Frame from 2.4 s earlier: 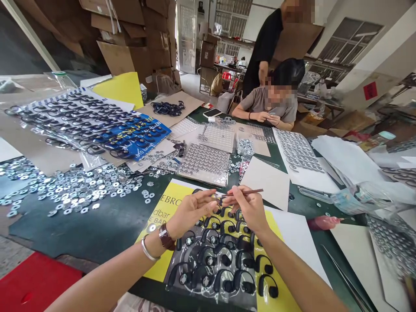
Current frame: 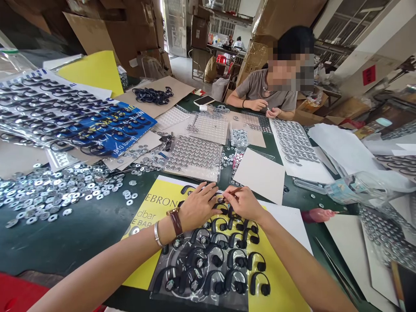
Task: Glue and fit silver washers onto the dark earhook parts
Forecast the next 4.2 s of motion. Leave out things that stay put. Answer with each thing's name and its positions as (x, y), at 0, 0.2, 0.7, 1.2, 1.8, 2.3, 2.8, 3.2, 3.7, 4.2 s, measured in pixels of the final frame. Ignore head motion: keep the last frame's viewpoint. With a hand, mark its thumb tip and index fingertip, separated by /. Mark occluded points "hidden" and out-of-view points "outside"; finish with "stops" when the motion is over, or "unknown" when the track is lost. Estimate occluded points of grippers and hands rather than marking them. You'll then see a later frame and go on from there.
thin brown stick tool: (230, 193) (237, 186) (226, 164) (249, 202) (241, 212) (239, 200) (228, 164) (232, 188) (249, 225) (244, 227)
small silver washer: hidden hidden (214, 168) (213, 211) (223, 213) hidden hidden hidden hidden hidden
small silver washer: hidden hidden hidden hidden hidden hidden (215, 167) (205, 198) (228, 229) (225, 227)
left hand: (222, 213)/(222, 198) (224, 213)/(224, 202) (215, 211)/(218, 196) (208, 216)/(210, 208) (186, 211)/(193, 199) (207, 224)/(225, 217) (203, 226)/(228, 212) (200, 207)/(202, 193) (162, 201)/(169, 187) (199, 229)/(211, 222)
right hand: (224, 193)/(223, 202) (228, 185)/(228, 193) (217, 163)/(214, 168) (237, 201)/(228, 206) (230, 213)/(227, 218) (229, 202)/(228, 210) (219, 162)/(216, 167) (220, 187)/(214, 191) (239, 226)/(233, 230) (234, 226)/(229, 232)

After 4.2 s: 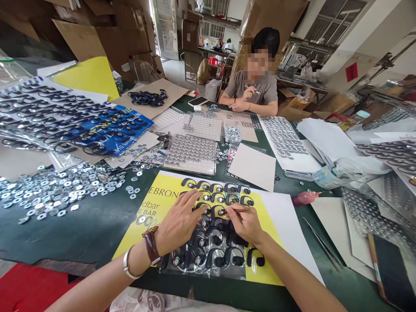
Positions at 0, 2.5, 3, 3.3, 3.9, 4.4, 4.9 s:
thin brown stick tool: (239, 211) (312, 237) stops
left hand: (198, 214)/(209, 208) outside (272, 300)/outside (272, 289)/outside (261, 283)/(277, 296) (275, 297)/outside (275, 294)/outside
right hand: (229, 210)/(225, 216) outside outside outside/(288, 310) outside/(277, 298) outside outside

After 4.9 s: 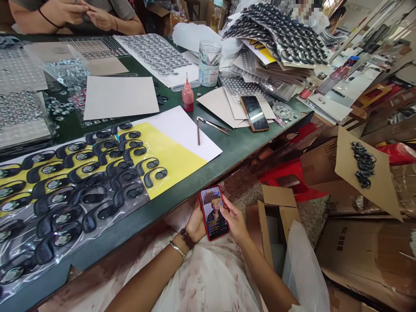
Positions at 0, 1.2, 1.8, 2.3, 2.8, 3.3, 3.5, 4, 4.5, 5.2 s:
left hand: (204, 195)/(220, 196) (205, 196)/(221, 197) (196, 198)/(210, 194) (203, 196)/(218, 195) (199, 197)/(215, 195) (197, 197)/(213, 194) (202, 196)/(218, 195) (202, 197)/(218, 197) (196, 198)/(214, 196) (202, 197)/(220, 200)
right hand: (221, 208)/(221, 195) (221, 209)/(221, 195) (214, 208)/(212, 195) (220, 208)/(220, 194) (216, 208)/(216, 195) (214, 208)/(214, 196) (219, 207)/(218, 195) (219, 207)/(222, 192) (213, 208)/(214, 194) (218, 208)/(219, 193)

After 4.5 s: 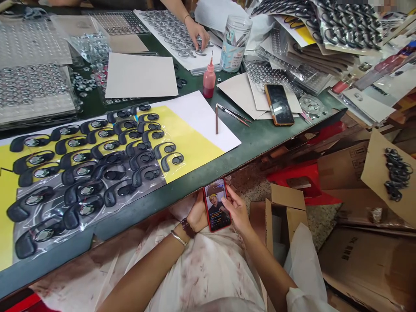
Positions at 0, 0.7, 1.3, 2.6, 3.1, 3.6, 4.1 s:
left hand: (208, 187)/(225, 188) (213, 186)/(231, 192) (213, 186)/(232, 191) (213, 187)/(230, 189) (212, 187)/(231, 193) (211, 187)/(232, 196) (212, 188)/(233, 197)
right hand: (224, 198)/(225, 185) (229, 199)/(230, 185) (229, 199)/(230, 185) (236, 181)/(226, 182) (237, 199)/(227, 192) (231, 221)/(232, 192) (230, 221)/(231, 193)

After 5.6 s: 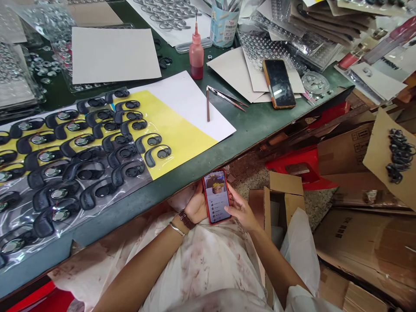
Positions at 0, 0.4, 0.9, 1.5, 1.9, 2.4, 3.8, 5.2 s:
right hand: (226, 207)/(227, 184) (228, 200)/(226, 183) (227, 202)/(226, 183) (231, 199)/(232, 179) (230, 198)/(231, 180) (226, 196)/(224, 186) (227, 196)/(226, 186) (229, 210)/(227, 194)

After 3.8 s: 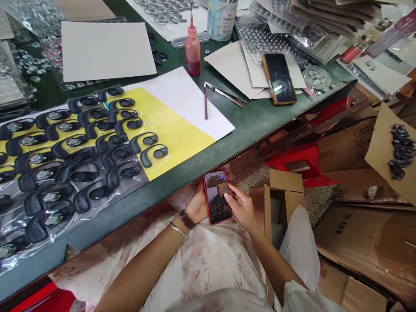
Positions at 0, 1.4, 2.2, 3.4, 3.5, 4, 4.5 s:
right hand: (227, 195)/(225, 185) (229, 209)/(226, 193) stops

